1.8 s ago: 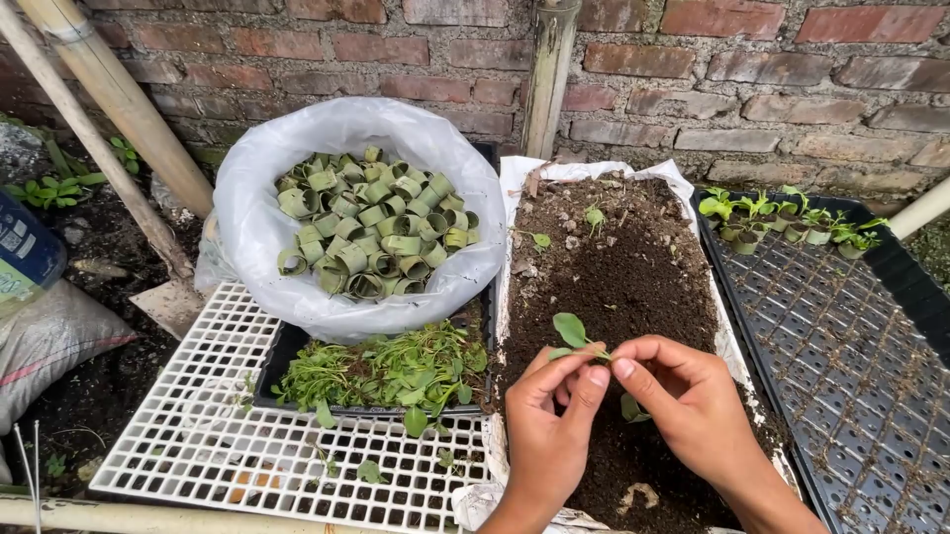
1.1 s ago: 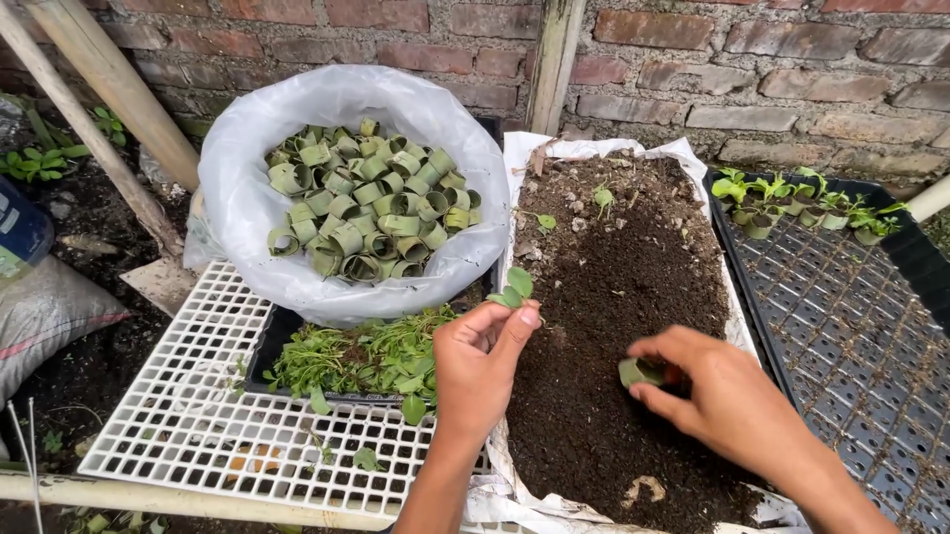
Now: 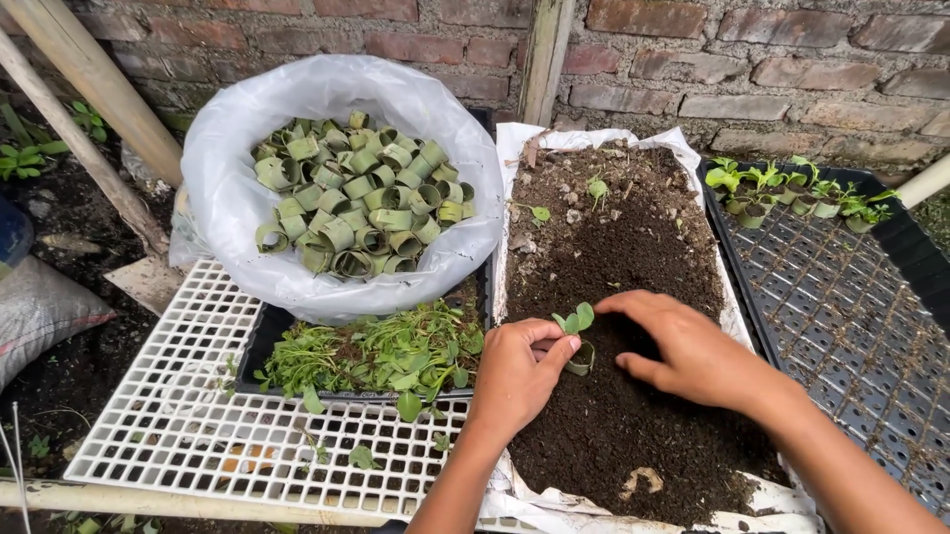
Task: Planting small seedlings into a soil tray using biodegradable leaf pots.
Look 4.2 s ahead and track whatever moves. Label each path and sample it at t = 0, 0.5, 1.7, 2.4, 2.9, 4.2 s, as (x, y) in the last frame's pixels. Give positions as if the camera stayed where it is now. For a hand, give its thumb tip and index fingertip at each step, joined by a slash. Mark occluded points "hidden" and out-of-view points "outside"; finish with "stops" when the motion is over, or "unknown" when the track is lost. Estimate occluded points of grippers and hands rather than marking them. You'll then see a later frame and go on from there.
right hand: (618, 356)/(596, 307) (627, 436)/(624, 415) (619, 395)/(583, 359) (607, 392)/(578, 366) (608, 405)/(608, 362) (607, 415)/(576, 353)

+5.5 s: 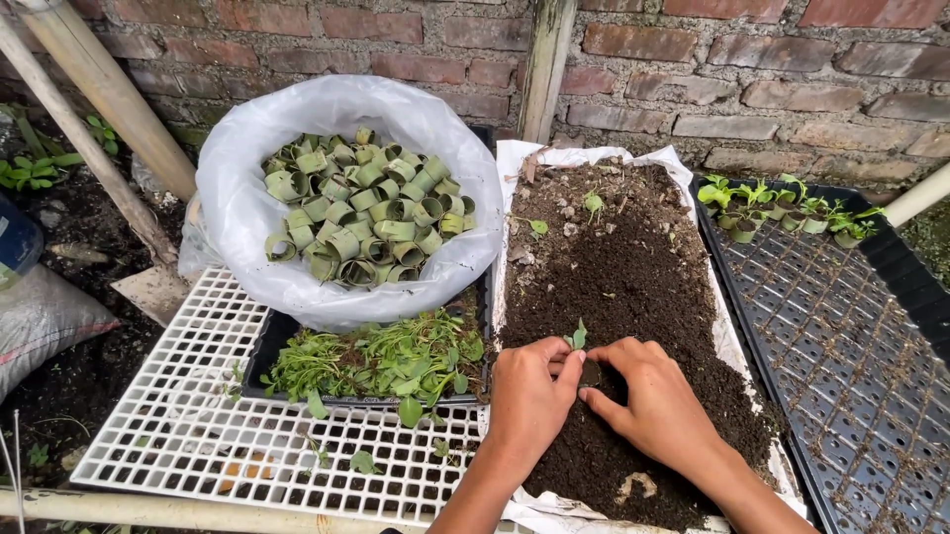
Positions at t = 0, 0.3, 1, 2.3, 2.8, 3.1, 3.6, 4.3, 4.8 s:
small seedling with oval leaves: (577, 338) (594, 335) (566, 318) (597, 350) (592, 361) (593, 364) (601, 377) (599, 369) (588, 374)
rolled green leaf pot: (591, 377) (606, 366) (587, 354) (603, 375) (611, 376) (612, 375) (607, 371) (610, 376) (615, 383)
left hand: (579, 353)/(582, 362) (614, 376)/(587, 325) (597, 379)/(588, 334) (604, 393)/(611, 338) (615, 395)/(613, 348) (612, 393)/(612, 344) (607, 391)/(612, 345) (610, 395)/(613, 345) (603, 406)/(606, 359)
right hand: (585, 395)/(591, 356) (607, 386)/(609, 347) (632, 403)/(610, 385) (613, 370)/(598, 341) (621, 369)/(604, 346) (619, 371)/(603, 343) (614, 379)/(603, 345) (616, 365)/(607, 347) (624, 413)/(603, 349)

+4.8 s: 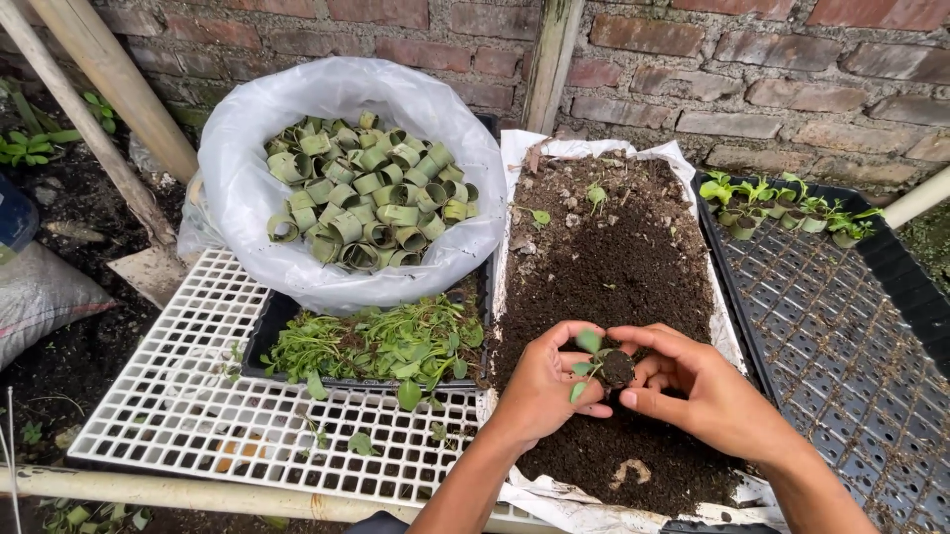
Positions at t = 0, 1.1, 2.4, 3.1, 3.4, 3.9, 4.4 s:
small seedling with oval leaves: (588, 360) (809, 483) hidden hidden hidden hidden hidden
rolled green leaf pot: (615, 369) (835, 523) hidden hidden hidden hidden hidden
rolled green leaf pot: hidden hidden (436, 181) (628, 386) (625, 387) (615, 389) (602, 391)
seedling with several broad leaves: hidden hidden hidden hidden hidden (400, 301) (429, 279)
left hand: (602, 391)/(607, 346) (602, 387)/(599, 334) (589, 383)/(584, 356) (435, 356)/(440, 338) (431, 345)/(437, 336) (414, 285)/(420, 283) (451, 308)/(422, 255)
right hand: (622, 399)/(604, 336) outside/(826, 516) (424, 190)/(426, 188) (647, 403)/(639, 385) (628, 407)/(619, 388) (524, 345)/(521, 312) (463, 268)/(454, 262)

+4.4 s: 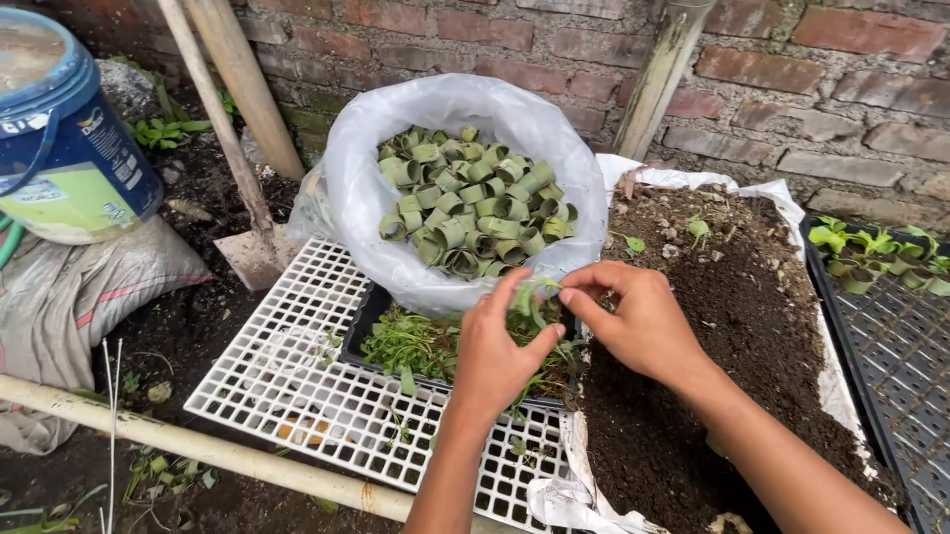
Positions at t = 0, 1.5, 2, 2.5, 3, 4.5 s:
rolled green leaf pot: (715, 445) (697, 425) (688, 426) (688, 426) hidden (687, 415)
seedling with several broad leaves: (533, 301) (630, 353) (652, 342) (702, 379) (763, 423) (679, 385)
left hand: (554, 333)/(528, 277) (662, 361)/(642, 393) (687, 356)/(681, 372) outside/(731, 510) (746, 437)/(746, 452) (674, 386)/(673, 395)
right hand: (568, 294)/(558, 287) (691, 454)/(673, 408) (688, 401)/(681, 364) (805, 447)/(777, 404) (701, 444)/(689, 414) (701, 423)/(684, 391)

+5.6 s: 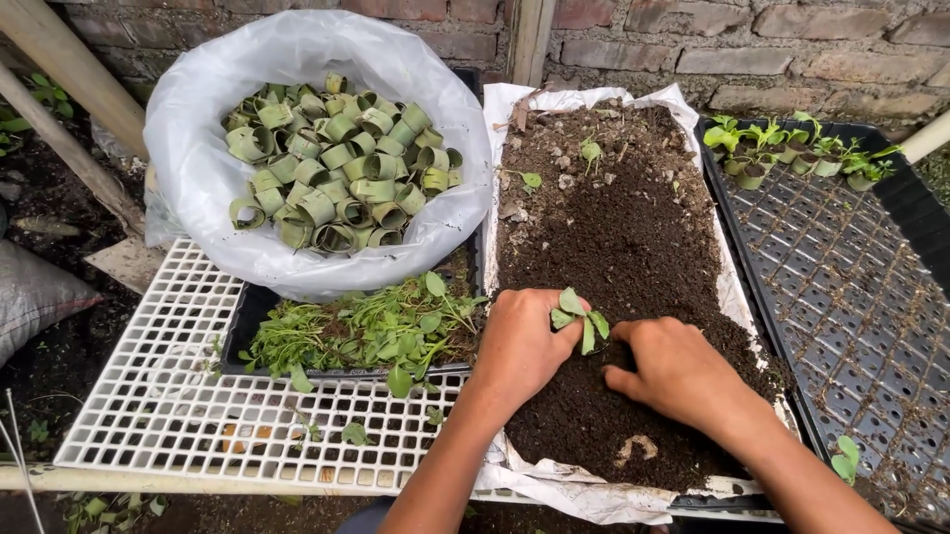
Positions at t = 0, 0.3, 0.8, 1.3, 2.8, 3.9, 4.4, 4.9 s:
rolled green leaf pot: (597, 346) (597, 346) (597, 346) hidden (586, 318) (585, 323) (578, 330) (578, 337)
seedling with several broad leaves: (580, 319) (574, 319) (569, 313) (573, 322) (558, 315) (571, 320) (573, 323) (568, 333)
left hand: (583, 322)/(588, 310) (569, 317)/(584, 319) (570, 313)/(578, 305) (568, 320)/(576, 309) (600, 330)/(598, 284) (591, 340)/(599, 292) (590, 337)/(594, 290) (581, 353)/(591, 298)
right hand: (606, 376)/(616, 340) (616, 347)/(603, 329) (627, 367)/(599, 316) (617, 381)/(592, 337) (617, 360)/(621, 289) (631, 342)/(607, 286) (627, 360)/(592, 297) (639, 362)/(604, 299)

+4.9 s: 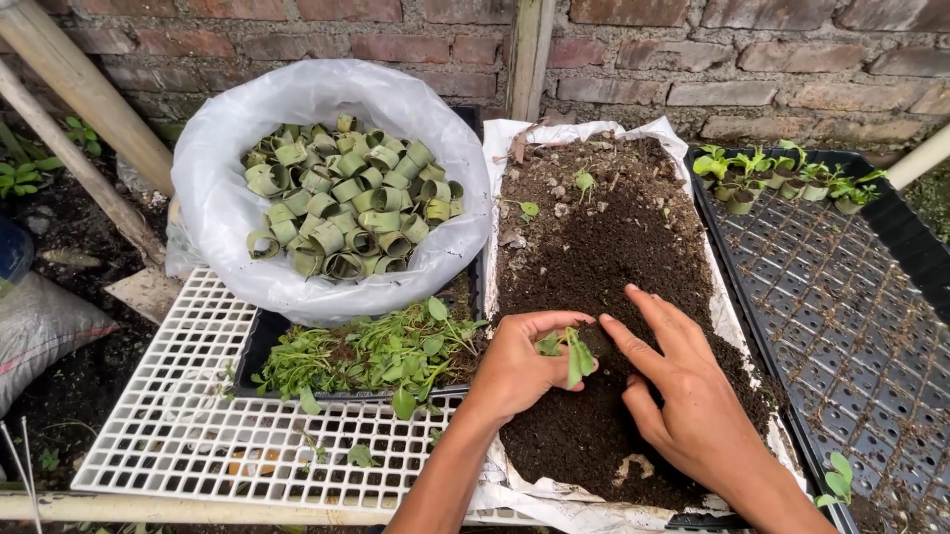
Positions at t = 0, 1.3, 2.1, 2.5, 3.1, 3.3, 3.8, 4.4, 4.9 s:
rolled green leaf pot: (580, 356) (829, 412) (903, 528) hidden hidden hidden hidden hidden hidden
seedling with several broad leaves: (570, 352) (776, 400) (856, 487) stops
rolled green leaf pot: hidden hidden hidden hidden (444, 171) (552, 257) (608, 371) stops
small leafy seedling: hidden hidden hidden (455, 321) (455, 321) (455, 321) (455, 321) (470, 317) (514, 265)
left hand: (584, 371)/(592, 318) (615, 394)/(595, 301) (613, 369)/(604, 307) (586, 348)/(586, 325) (601, 366)/(598, 353) (552, 328)/(567, 315) (392, 275)/(394, 249) (411, 281)/(410, 260) (519, 294)/(512, 281)
right hand: (640, 380)/(603, 319) (794, 433)/(782, 385) (908, 465)/(873, 433) (605, 316)/(578, 277) (466, 168)/(457, 168) (581, 271)/(574, 262) (566, 347)/(554, 330) (495, 318)/(497, 317) (545, 275)/(533, 290)

